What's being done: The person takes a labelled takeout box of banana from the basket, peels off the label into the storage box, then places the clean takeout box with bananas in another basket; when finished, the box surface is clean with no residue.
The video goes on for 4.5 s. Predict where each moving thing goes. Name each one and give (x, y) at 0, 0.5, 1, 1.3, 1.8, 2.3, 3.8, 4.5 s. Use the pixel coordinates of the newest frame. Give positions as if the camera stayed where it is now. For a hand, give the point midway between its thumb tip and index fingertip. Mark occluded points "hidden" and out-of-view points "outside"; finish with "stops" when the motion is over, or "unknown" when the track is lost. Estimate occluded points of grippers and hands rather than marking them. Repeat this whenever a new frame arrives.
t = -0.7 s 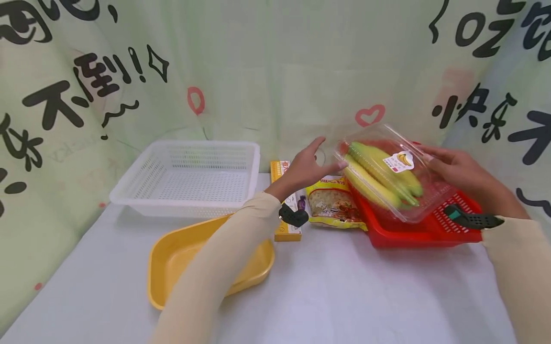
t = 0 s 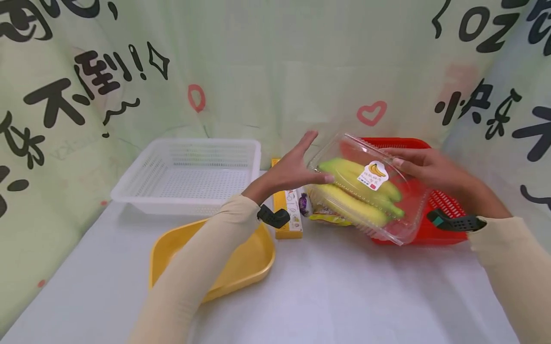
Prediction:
clear plastic box of bananas: (368, 189) (349, 199) (331, 211) (327, 220) (329, 241) (331, 254) (331, 282) (332, 277)
white banana sticker label: (373, 175) (353, 187) (336, 201) (333, 211) (334, 234) (338, 250) (337, 276) (336, 267)
left hand: (332, 153) (319, 171) (299, 191) (294, 205) (293, 230) (295, 251) (292, 282) (295, 274)
right hand: (391, 158) (372, 165) (351, 176) (344, 186) (341, 203) (342, 216) (337, 240) (345, 238)

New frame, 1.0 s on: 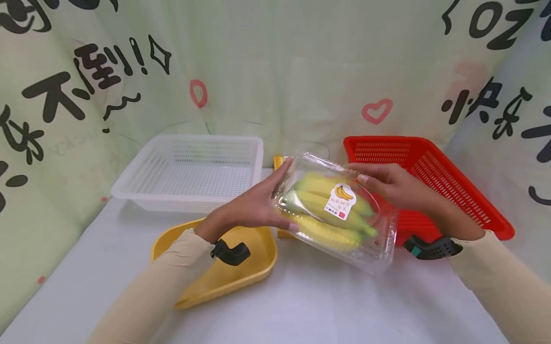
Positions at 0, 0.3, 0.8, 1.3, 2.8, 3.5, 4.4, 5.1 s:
clear plastic box of bananas: (336, 211) (332, 220) (334, 242) (335, 255) (335, 284) (336, 279) stops
white banana sticker label: (341, 201) (338, 211) (339, 234) (343, 250) (341, 277) (341, 268) (341, 272) (341, 273)
left hand: (303, 190) (299, 205) (298, 231) (299, 251) (296, 283) (298, 275) stops
right hand: (356, 176) (349, 185) (346, 203) (347, 216) (341, 240) (350, 239) (345, 251) (341, 256)

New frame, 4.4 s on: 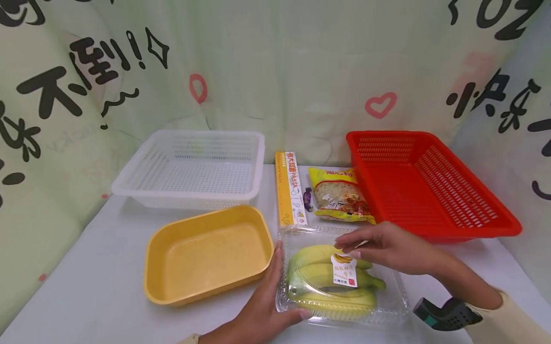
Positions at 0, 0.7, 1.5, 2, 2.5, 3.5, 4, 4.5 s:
white banana sticker label: (344, 269) (345, 270) (345, 271) (347, 270) (347, 269) (350, 269) (350, 270) (355, 255)

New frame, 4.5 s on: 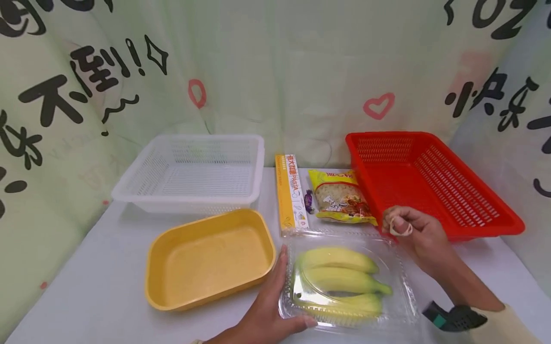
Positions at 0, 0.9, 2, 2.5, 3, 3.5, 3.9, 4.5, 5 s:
white banana sticker label: (358, 256) (366, 231) (316, 233) (296, 242) (272, 244) (254, 243) (247, 245) (248, 246) (247, 257)
left hand: (305, 280) (307, 281) (259, 265) (206, 266) (178, 260) (176, 265) (179, 266) (183, 268) (184, 268)

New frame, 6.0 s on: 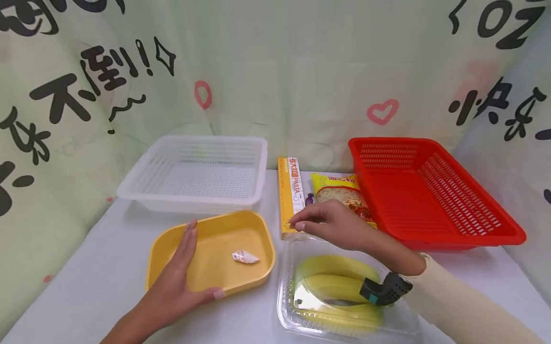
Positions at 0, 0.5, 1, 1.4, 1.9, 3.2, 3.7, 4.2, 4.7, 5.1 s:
clear plastic box of bananas: (347, 290) (347, 290) (347, 290) (347, 290) (347, 290) (344, 289) (349, 284) (346, 282) (328, 260) (310, 237)
left hand: (219, 257) (243, 266) (265, 277) (281, 290) (299, 301) (302, 285) (302, 283) (296, 281) (280, 260) (263, 240)
right hand: (302, 225) (347, 238) (380, 248) (401, 265) (414, 287) (405, 289) (412, 287) (410, 285) (390, 264) (371, 239)

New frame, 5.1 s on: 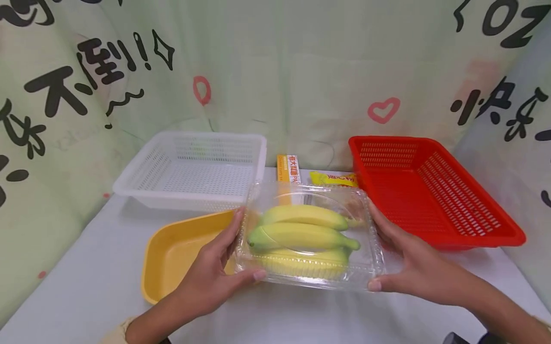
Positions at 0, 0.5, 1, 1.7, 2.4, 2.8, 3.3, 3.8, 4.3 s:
clear plastic box of bananas: (308, 237) (284, 209) (258, 187) (225, 168) (209, 165) (211, 166) (213, 169) stops
left hand: (261, 239) (243, 209) (225, 187) (194, 163) (179, 158) (183, 158) (189, 163) (188, 169) (188, 172)
right hand: (370, 239) (343, 211) (318, 187) (278, 166) (258, 159) (256, 159) (258, 166) (254, 169) (254, 171)

